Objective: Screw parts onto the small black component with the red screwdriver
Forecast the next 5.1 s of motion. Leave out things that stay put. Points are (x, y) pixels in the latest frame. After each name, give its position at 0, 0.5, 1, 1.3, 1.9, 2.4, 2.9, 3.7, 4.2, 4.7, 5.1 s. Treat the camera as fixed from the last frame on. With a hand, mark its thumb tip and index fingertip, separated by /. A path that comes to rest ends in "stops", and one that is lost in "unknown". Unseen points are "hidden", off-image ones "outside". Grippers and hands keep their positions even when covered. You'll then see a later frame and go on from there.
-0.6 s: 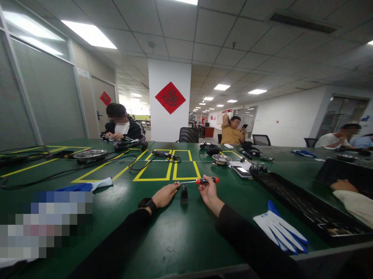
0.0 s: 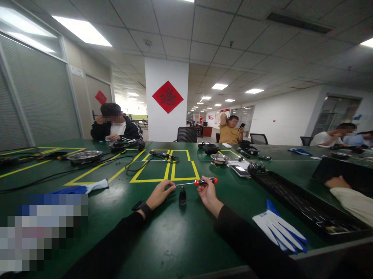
red and black screwdriver: (201, 182) (197, 185) (189, 194) (190, 196) (187, 185) (186, 185) (189, 191) (188, 190) (188, 191) (190, 197) (192, 199)
small metal screw: (175, 184) (168, 179) (168, 179) (176, 182) (180, 190) (179, 191) hidden hidden hidden hidden hidden
left hand: (175, 186)/(176, 186) (168, 179)/(167, 188) (167, 179)/(167, 186) (175, 186)/(176, 187) (178, 192)/(178, 196) (178, 193)/(179, 198) (186, 202)/(186, 185) (185, 200)/(183, 193) (185, 199)/(183, 193) (185, 196)/(184, 193) (184, 195)/(184, 191)
right hand: (204, 177)/(204, 179) (195, 188)/(193, 183) (194, 193)/(185, 189) (192, 185)/(191, 182) (182, 195)/(181, 194) (182, 195)/(180, 194) (187, 197)/(188, 196) (186, 197)/(185, 198) (186, 194)/(186, 194) (191, 194)/(187, 195) (193, 194)/(188, 196)

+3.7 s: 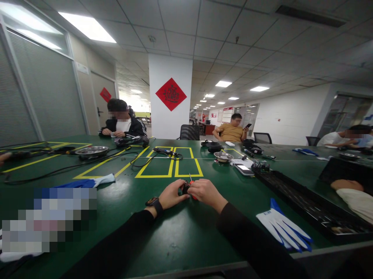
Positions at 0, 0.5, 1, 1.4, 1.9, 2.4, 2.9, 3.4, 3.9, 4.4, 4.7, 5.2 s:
red and black screwdriver: (192, 186) (193, 187) (194, 193) (195, 195) (194, 196) (195, 196) (195, 192) (207, 173) (208, 173) (206, 173) stops
right hand: (190, 193)/(190, 194) (190, 190)/(190, 190) (195, 190)/(191, 191) (197, 191)/(192, 192) (198, 191)/(192, 193) (197, 191)/(191, 193) (196, 187)/(192, 190) (203, 175)/(203, 170) (202, 178)/(200, 174) (199, 180)/(198, 175) (199, 179)/(198, 174) (199, 178)/(200, 170)

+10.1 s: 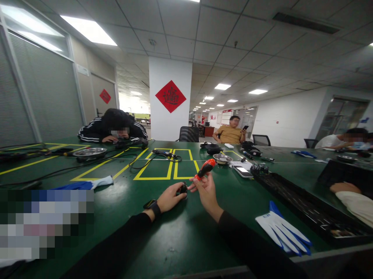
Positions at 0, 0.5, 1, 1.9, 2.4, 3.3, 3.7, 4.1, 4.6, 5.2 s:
red and black screwdriver: (202, 172) (202, 170) (200, 170) (201, 171) (201, 171) (201, 173) (203, 176) (204, 176) (205, 178) (209, 181)

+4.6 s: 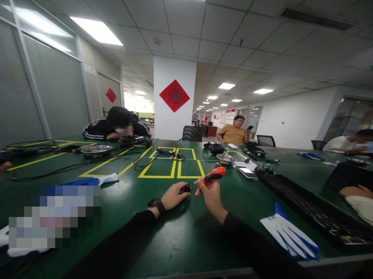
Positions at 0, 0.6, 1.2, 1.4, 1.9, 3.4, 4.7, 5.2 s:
red and black screwdriver: (209, 177) (213, 181) (211, 174) (212, 177) (221, 174) (201, 181) (204, 178) (204, 179)
small metal screw: hidden hidden hidden hidden hidden (175, 187) (177, 178) (177, 179)
left hand: (190, 194)/(191, 191) (190, 193)/(191, 190) (190, 193)/(192, 190) (190, 193)/(192, 190) (189, 193)/(192, 189) (175, 185)/(172, 187) (177, 180)/(178, 180) (177, 181)/(178, 180)
right hand: (199, 181)/(204, 178) (203, 178)/(206, 180) (206, 177)/(205, 173) (203, 178)/(205, 176) (217, 176)/(215, 174) (203, 178)/(202, 178) (209, 176)/(207, 175) (209, 176)/(207, 176)

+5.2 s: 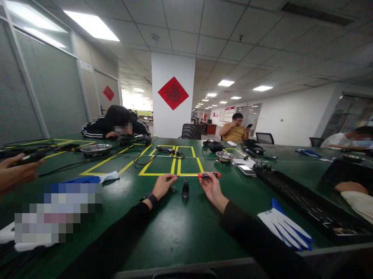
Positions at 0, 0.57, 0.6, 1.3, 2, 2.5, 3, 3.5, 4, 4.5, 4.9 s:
red and black screwdriver: (203, 176) (204, 175) (204, 175) (210, 175) (212, 179) (212, 179) (212, 179) (211, 179) (211, 179) (211, 179) (212, 173)
left hand: (177, 178)/(178, 178) (178, 178)/(178, 178) (178, 178)/(178, 178) (176, 178)/(180, 177) (186, 191)/(187, 179) (187, 192)/(188, 184) (187, 191)/(188, 184) stops
right hand: (208, 174)/(206, 173) (208, 173)/(206, 173) (209, 173)/(206, 173) (213, 170)/(212, 173) (212, 173)/(213, 176) (211, 174)/(212, 176) (211, 174)/(212, 177) (211, 174)/(213, 177) (211, 173)/(212, 177) (211, 173)/(212, 176) (216, 168)/(212, 170)

